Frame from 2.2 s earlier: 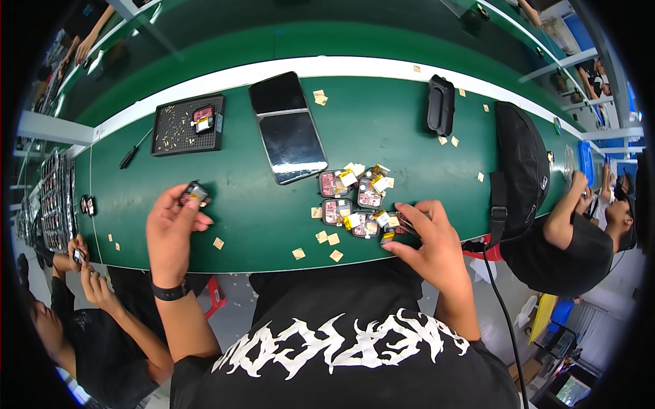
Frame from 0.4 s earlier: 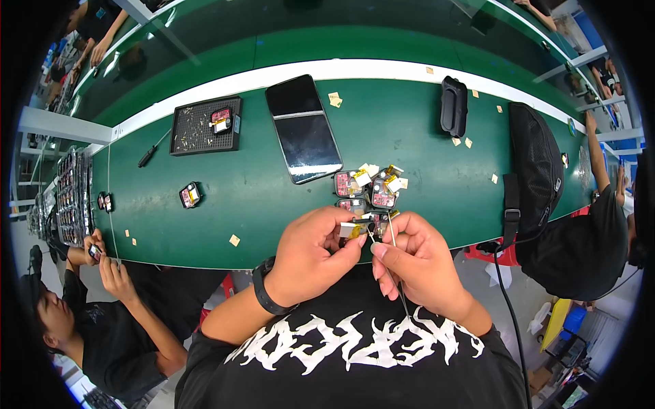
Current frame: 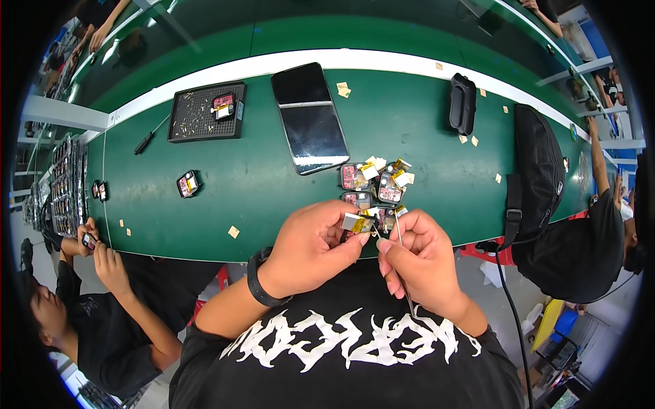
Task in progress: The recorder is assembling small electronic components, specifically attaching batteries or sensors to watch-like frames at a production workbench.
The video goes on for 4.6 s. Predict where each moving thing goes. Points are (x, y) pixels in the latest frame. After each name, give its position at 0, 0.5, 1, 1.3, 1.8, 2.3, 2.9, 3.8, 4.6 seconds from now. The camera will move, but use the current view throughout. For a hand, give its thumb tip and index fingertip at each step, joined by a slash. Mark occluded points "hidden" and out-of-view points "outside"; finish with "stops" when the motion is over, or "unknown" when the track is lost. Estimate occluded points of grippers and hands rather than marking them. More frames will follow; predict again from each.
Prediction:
black watch frame with battery: (356, 224) (355, 230) (358, 238) (361, 234) (362, 228) (366, 227) (364, 234) (358, 257) (369, 265)
metal tweezers: (400, 248) (401, 251) hidden hidden hidden hidden hidden (410, 264) (378, 280)
tan adhesive backing square: hidden hidden (420, 212) (389, 222) (408, 238) (416, 237) (402, 213) hidden hidden
left hand: (360, 239)/(362, 218) (353, 240)/(364, 222) (363, 252)/(377, 231) (362, 252)/(379, 232) (356, 236)/(374, 218) (360, 241)/(380, 213) (358, 249)/(375, 209) (335, 274)/(369, 223) (349, 274)/(382, 232)
right hand: (381, 243)/(392, 239) (381, 247)/(391, 243) (394, 248)/(402, 216) (370, 240)/(373, 213) (380, 242)/(384, 234) (374, 240)/(378, 232) (370, 234)/(371, 229) (398, 268)/(417, 263) (403, 282)/(398, 270)

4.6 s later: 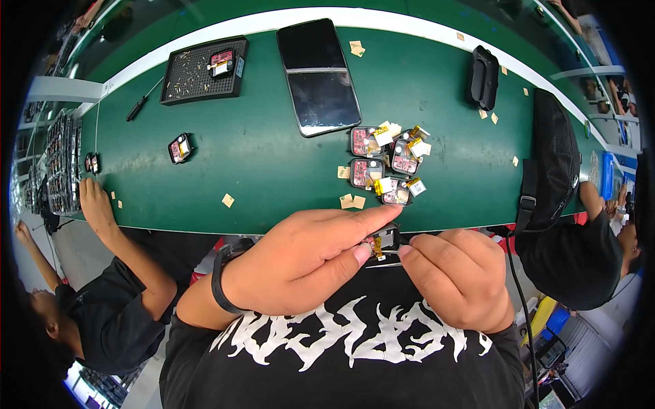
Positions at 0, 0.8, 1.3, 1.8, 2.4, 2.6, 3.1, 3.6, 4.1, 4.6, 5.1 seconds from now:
metal tweezers: (389, 261) (383, 266) (376, 273) (374, 268) (375, 271) (375, 271) (378, 267) (380, 261) (376, 260) (377, 261) (371, 268)
left hand: (357, 252)/(398, 205) (359, 250)/(396, 213) (356, 250)/(392, 223) (354, 244)/(389, 223) (355, 246)/(391, 223) (351, 246)/(390, 223) (354, 243)/(389, 219) (358, 238)/(392, 215) (357, 234)/(390, 213) (352, 235)/(387, 216) (352, 241)/(383, 223)
right hand: (415, 264)/(413, 251) (416, 274)/(409, 257) (405, 280)/(399, 265) (402, 276)/(399, 262) (401, 275)/(401, 265) (398, 277)/(398, 265) (405, 276)/(402, 259) (404, 267)/(404, 252) (399, 271)/(396, 251) (401, 270)/(399, 251) (397, 277)/(392, 259)

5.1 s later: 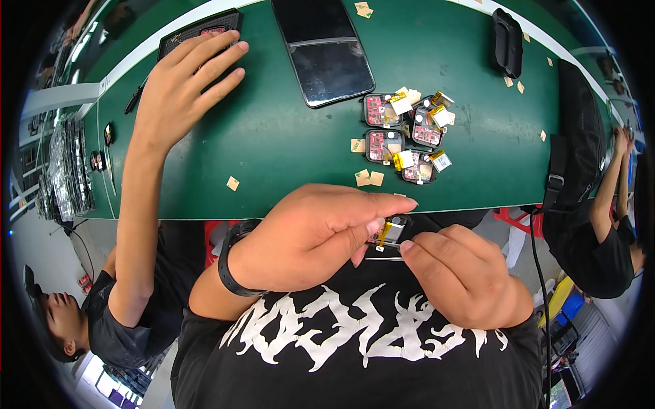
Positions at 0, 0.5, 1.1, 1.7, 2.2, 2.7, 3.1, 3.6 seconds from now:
black watch frame with battery: (389, 231) (379, 210) (389, 221) (206, 151) (164, 152) stops
black watch frame with battery: (427, 128) (427, 128) (427, 128) (427, 128) (440, 131) (383, 154) (373, 156) (379, 163)
metal tweezers: (391, 254) (411, 252) (396, 245) (472, 164) (473, 147) hidden hidden hidden
left hand: (370, 225)/(404, 203) (367, 218)/(394, 182) (342, 229)/(399, 185) (205, 157)/(201, 137) (189, 144)/(162, 123) (379, 180)/(394, 131) (369, 177)/(386, 131) (368, 177)/(393, 135)
right hand: (419, 263)/(415, 244) (436, 262)/(437, 242) (426, 257)/(424, 235) (451, 160)/(474, 124) (443, 139)/(454, 111) (407, 205)/(405, 176) (415, 210)/(426, 184) (408, 194)/(434, 191)

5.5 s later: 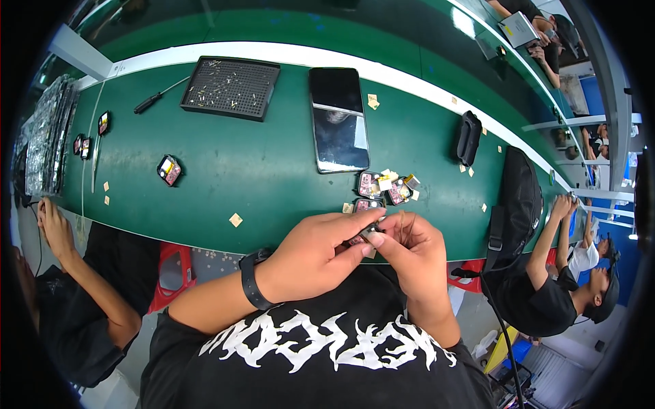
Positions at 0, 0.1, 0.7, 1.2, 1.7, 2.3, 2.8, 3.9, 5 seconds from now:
black watch frame with battery: (367, 232) (358, 227) (338, 227) (218, 172) (216, 178) stops
black watch frame with battery: (389, 229) (389, 229) (389, 229) (391, 231) (399, 250) (375, 229) (378, 230) (360, 228) (369, 241)
metal tweezers: hidden hidden hidden hidden hidden (406, 270) (390, 266) hidden hidden
left hand: (361, 248)/(381, 207) (353, 241)/(368, 204) (323, 240)/(348, 194) (214, 174)/(215, 150) (375, 264)/(383, 230) (368, 238)/(374, 214) (360, 233)/(369, 213) (357, 235)/(363, 222) (361, 251)/(368, 235)
right hand: (373, 240)/(377, 223) (383, 241)/(382, 224) (390, 251)/(406, 219) (384, 248)/(397, 215) (387, 268)/(402, 232) (409, 234)/(404, 273) (379, 254)/(379, 254) (372, 256)/(379, 237) (373, 245)/(378, 239)

